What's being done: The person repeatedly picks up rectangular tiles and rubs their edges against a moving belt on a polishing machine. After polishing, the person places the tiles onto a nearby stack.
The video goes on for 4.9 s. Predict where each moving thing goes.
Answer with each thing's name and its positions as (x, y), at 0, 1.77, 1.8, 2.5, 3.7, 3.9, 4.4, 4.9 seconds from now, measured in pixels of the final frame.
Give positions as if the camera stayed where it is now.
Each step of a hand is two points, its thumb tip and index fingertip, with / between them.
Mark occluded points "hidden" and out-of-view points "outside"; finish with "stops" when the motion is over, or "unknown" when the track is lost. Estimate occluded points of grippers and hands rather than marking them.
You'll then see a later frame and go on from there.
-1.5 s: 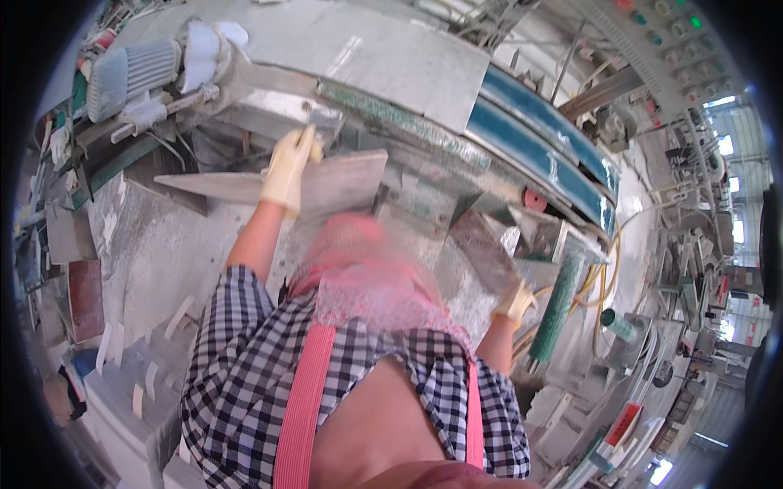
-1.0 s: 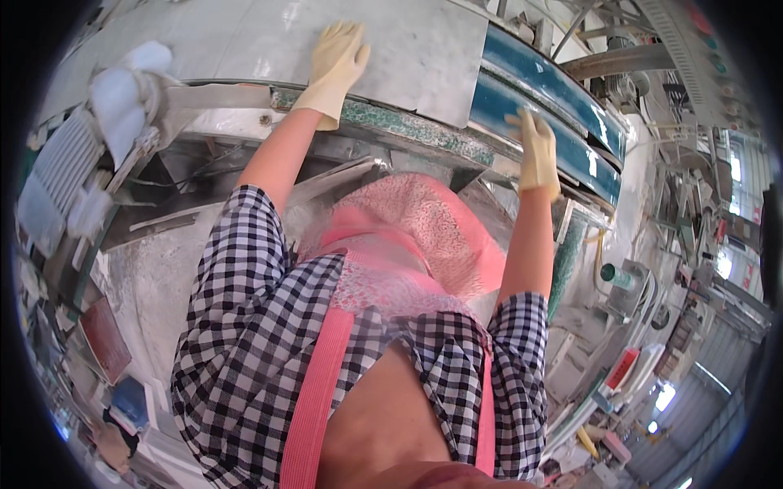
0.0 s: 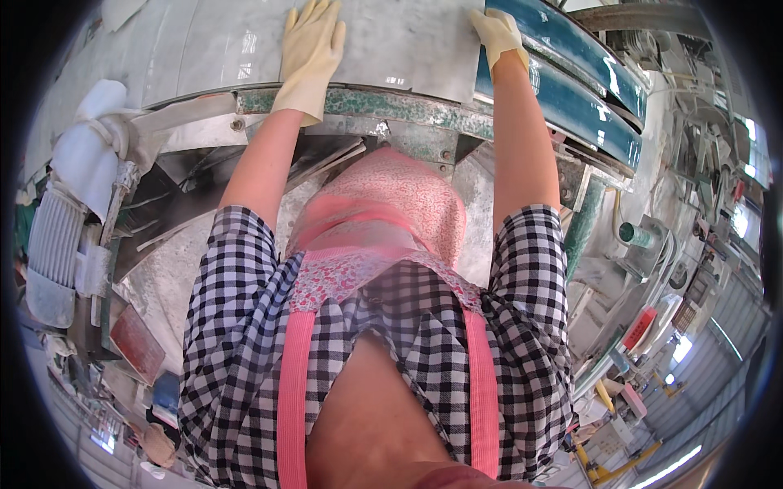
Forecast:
narrow gray marble tile: (454, 44) (397, 83) (396, 79) (374, 70) (394, 52) (333, 44) (43, 347) hidden
left hand: (339, 22)/(331, 5) (343, 37)/(337, 26) (342, 37)/(337, 26) (351, 39)/(349, 35) (403, 55)/(397, 57) (406, 60)/(399, 59) (407, 60)/(403, 60) (408, 59)/(404, 51)
right hand: (469, 16)/(476, 19) (428, 9)/(446, 10) (428, 13)/(448, 12) outside/(425, 13) (453, 14)/(452, 9) outside (278, 39)/(266, 37) (237, 49)/(215, 58)

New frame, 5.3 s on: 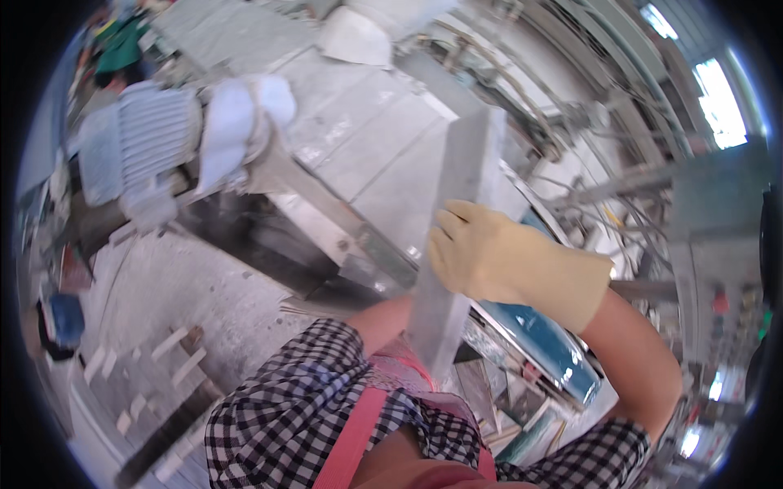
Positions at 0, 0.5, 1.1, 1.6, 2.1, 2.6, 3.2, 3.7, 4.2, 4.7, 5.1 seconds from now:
narrow gray marble tile: (456, 238) (522, 226) (508, 325) (492, 323) (524, 356) (481, 429) hidden hidden hidden hidden hidden
left hand: (476, 274)/(477, 266) (487, 278)/(488, 270) (478, 278)/(487, 278) (481, 312)/(489, 317) (483, 302)/(492, 316) (462, 287)/(469, 273) (466, 303)/(477, 282) (478, 310)/(489, 296) (468, 302)/(479, 291) (470, 305)/(482, 296) (476, 309)/(487, 301)
right hand: (470, 267)/(466, 250) (531, 271)/(538, 254) (530, 328)/(526, 321) (487, 336)/(494, 335) (520, 393)/(535, 379) (488, 432)/(492, 430) (416, 343)/(417, 339) (430, 320)/(431, 318) (428, 346)/(431, 340) (392, 304)/(388, 293) (389, 304)/(386, 295)

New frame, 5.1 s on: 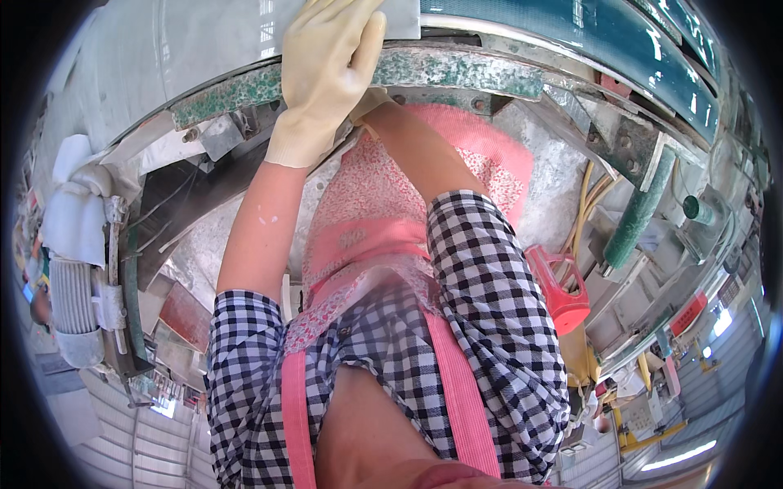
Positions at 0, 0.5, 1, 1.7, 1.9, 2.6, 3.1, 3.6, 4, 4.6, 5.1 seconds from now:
narrow gray marble tile: hidden hidden (396, 83) (404, 87) (405, 88) (409, 93) (412, 96) (414, 87) (438, 84) stops
left hand: (378, 13)/outside (360, 12)/outside (354, 17)/outside (360, 19)/outside (359, 19)/outside (361, 20)/outside (358, 22)/outside (361, 23)/outside (359, 23)/outside outside outside
right hand: (350, 94)/(342, 88) (399, 92)/(389, 87) (438, 85)/(449, 83) (433, 91)/(437, 81) (433, 88)/(444, 76) (434, 99)/(435, 82) (429, 108)/(438, 102) (435, 98)/(444, 87) (550, 89)/(537, 87) outside outside

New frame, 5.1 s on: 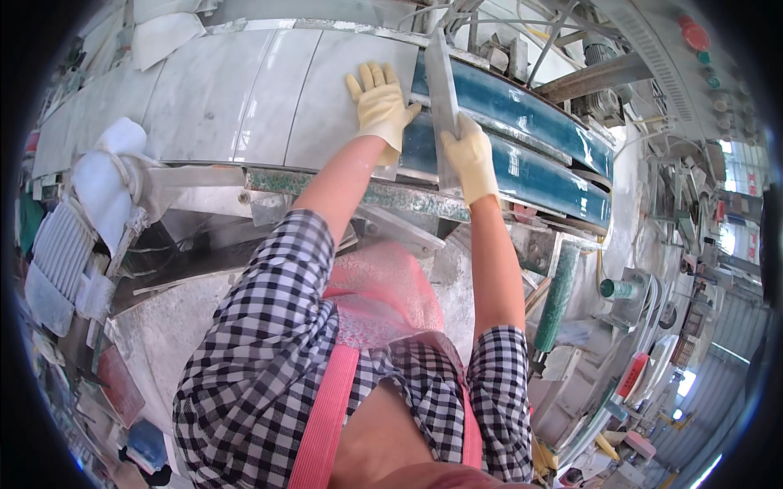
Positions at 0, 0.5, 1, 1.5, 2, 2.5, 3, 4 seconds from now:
narrow gray marble tile: (443, 108) (446, 109) (404, 96) (402, 91) (377, 88) (388, 66) (395, 66) (419, 77)
left hand: (414, 106)/(385, 65) (403, 79)/(389, 63) (395, 68)/(397, 71) (360, 100)/(340, 63) (348, 46)/(352, 41) (305, 72)/(282, 52) (292, 44)/(284, 40) (273, 67)/(260, 55)
right hand: (444, 131)/(458, 112) (445, 134)/(454, 119) (401, 109)/(414, 105) (402, 122)/(417, 106) (362, 98)/(406, 84) (370, 113)/(396, 82) (366, 137)/(405, 84) (405, 118)/(420, 99)

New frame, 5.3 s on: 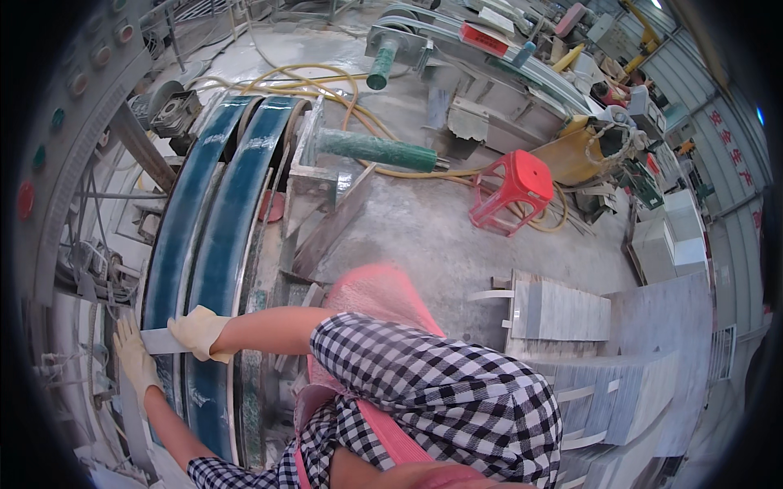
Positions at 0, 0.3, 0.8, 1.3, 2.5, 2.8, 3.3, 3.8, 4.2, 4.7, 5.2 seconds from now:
narrow gray marble tile: (163, 341) (174, 350) (191, 365) (198, 346) (255, 276) (356, 203) (458, 241) (460, 255) (453, 256) (452, 251) (444, 249)
left hand: (137, 347)/(127, 315) (167, 376)/(149, 365) (191, 413)/(176, 403) (208, 421)/(187, 415) (199, 340)/(188, 316) (289, 227)/(294, 210) (438, 216)/(440, 215) (447, 234)/(443, 228) (448, 233)/(436, 226) (443, 226)/(432, 220) (423, 232)/(418, 238)
right hand: (208, 350)/(182, 324) (211, 343)/(187, 333) (213, 326)/(172, 326) (215, 318)/(195, 282) (282, 260)/(281, 255) (385, 209)/(394, 211) (475, 272)/(474, 280) (465, 284)/(464, 295) (460, 285)/(460, 299) (432, 261)/(424, 257) (424, 269)/(411, 268)

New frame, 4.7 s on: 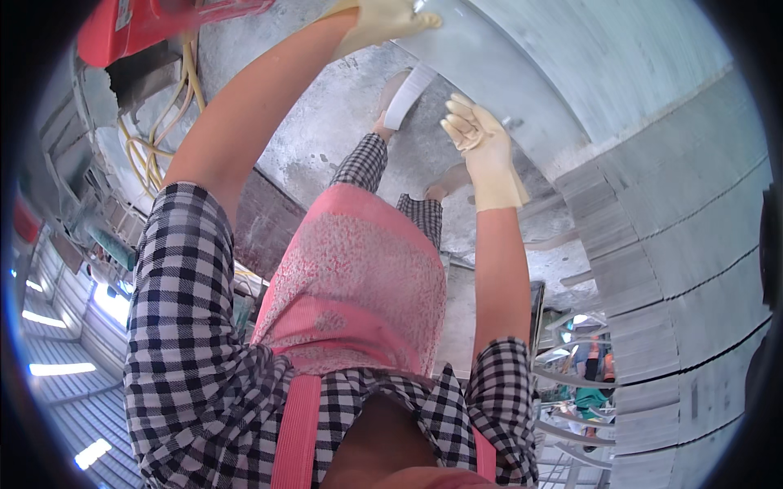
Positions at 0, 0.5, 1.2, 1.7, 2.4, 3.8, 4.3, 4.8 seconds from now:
narrow gray marble tile: (495, 83) (473, 91) (473, 91) (473, 91) (473, 91) hidden hidden hidden
left hand: (424, 16)/(394, 17) (402, 76)/(410, 75) (287, 77)/(286, 77) (252, 160)/(245, 164) (408, 212)/(403, 183) (438, 403)/(438, 394) (434, 437)/(441, 436) (421, 422)/(426, 430)
right hand: (474, 100)/(455, 95) (472, 125)/(451, 142) (452, 300)/(443, 298) (436, 339)/(443, 327) (390, 359)/(397, 349) (289, 364)/(290, 352) (296, 394)/(300, 386) (352, 435)/(353, 425)

